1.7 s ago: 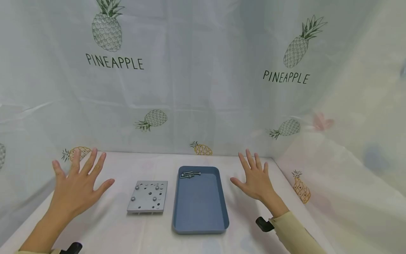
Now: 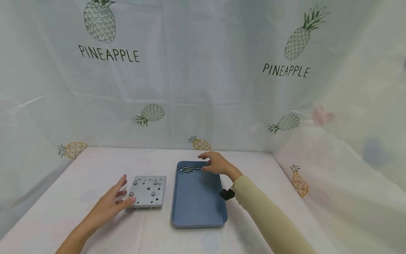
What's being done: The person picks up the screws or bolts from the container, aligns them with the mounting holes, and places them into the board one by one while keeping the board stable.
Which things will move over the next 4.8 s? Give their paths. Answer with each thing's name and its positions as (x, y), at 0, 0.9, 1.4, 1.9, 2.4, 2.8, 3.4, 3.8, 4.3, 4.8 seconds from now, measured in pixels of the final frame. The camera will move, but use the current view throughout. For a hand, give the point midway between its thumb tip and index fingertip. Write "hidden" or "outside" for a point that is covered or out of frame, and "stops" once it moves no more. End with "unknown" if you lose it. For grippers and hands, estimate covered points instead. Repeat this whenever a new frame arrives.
silver bolt: (195, 169) (195, 169) (196, 170) (195, 171) (197, 170) (197, 171) (191, 168) (180, 167) (166, 167) (154, 171)
left hand: (128, 189) (131, 196) (131, 198) (132, 199) stops
right hand: (200, 165) (198, 170) (198, 172) (199, 175) (200, 172) (199, 171) (193, 168) (181, 167) (165, 168) (153, 171)

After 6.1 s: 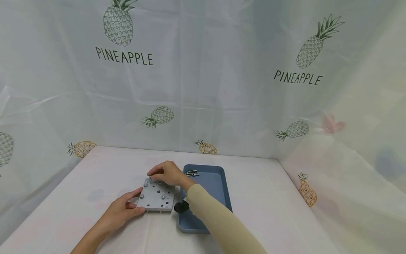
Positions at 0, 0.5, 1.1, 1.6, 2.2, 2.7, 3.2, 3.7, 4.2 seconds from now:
right hand: (148, 179) (147, 180) (146, 182) (146, 183) (161, 175) (190, 167) (197, 170) (197, 176) (196, 179)

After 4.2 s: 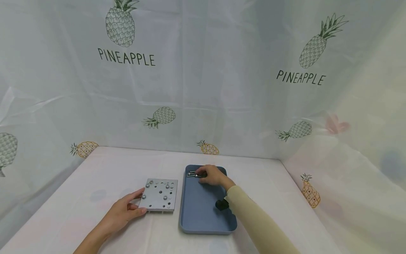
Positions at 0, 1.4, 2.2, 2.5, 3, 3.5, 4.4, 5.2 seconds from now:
silver bolt: (198, 176) (197, 176) (189, 174) (184, 173) (173, 174) (165, 178) (162, 181) (161, 182)
right hand: (198, 180) (198, 179) (190, 175) (184, 175) (172, 176) (164, 179) (160, 182) (161, 183)

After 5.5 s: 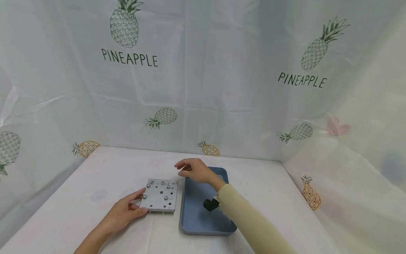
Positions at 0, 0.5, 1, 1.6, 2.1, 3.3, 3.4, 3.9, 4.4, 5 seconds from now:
silver bolt: hidden (192, 176) (192, 176) (193, 177) (193, 179) (194, 180) (194, 180) (190, 178) (183, 178) (175, 178)
right hand: (176, 173) (196, 168) (196, 177) (196, 181) (196, 183) (195, 180) (195, 180) (190, 179) (181, 177) (174, 178)

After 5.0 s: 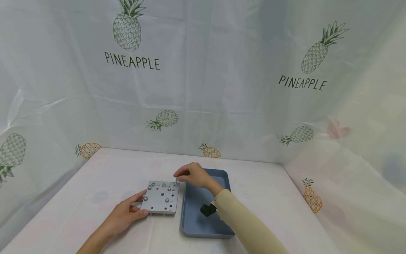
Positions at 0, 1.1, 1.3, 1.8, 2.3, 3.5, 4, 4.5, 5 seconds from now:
right hand: (175, 180) (172, 186) (172, 186) (172, 188) (173, 187) (192, 180) (192, 181) (192, 185) (193, 186)

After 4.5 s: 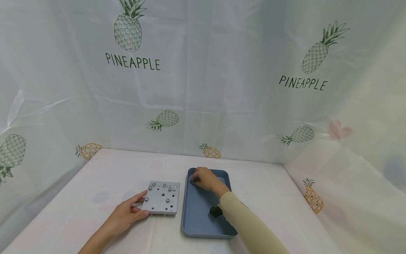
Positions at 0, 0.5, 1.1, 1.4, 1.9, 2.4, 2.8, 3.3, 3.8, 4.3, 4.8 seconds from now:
silver bolt: (193, 181) (195, 183) (195, 183) (194, 182) (194, 180) (188, 182) (182, 186) (179, 188) (175, 190) stops
right hand: (193, 185) (194, 187) (194, 187) (195, 182) (193, 181) (187, 183) (181, 187) (178, 188) (174, 191) (173, 192) (172, 194)

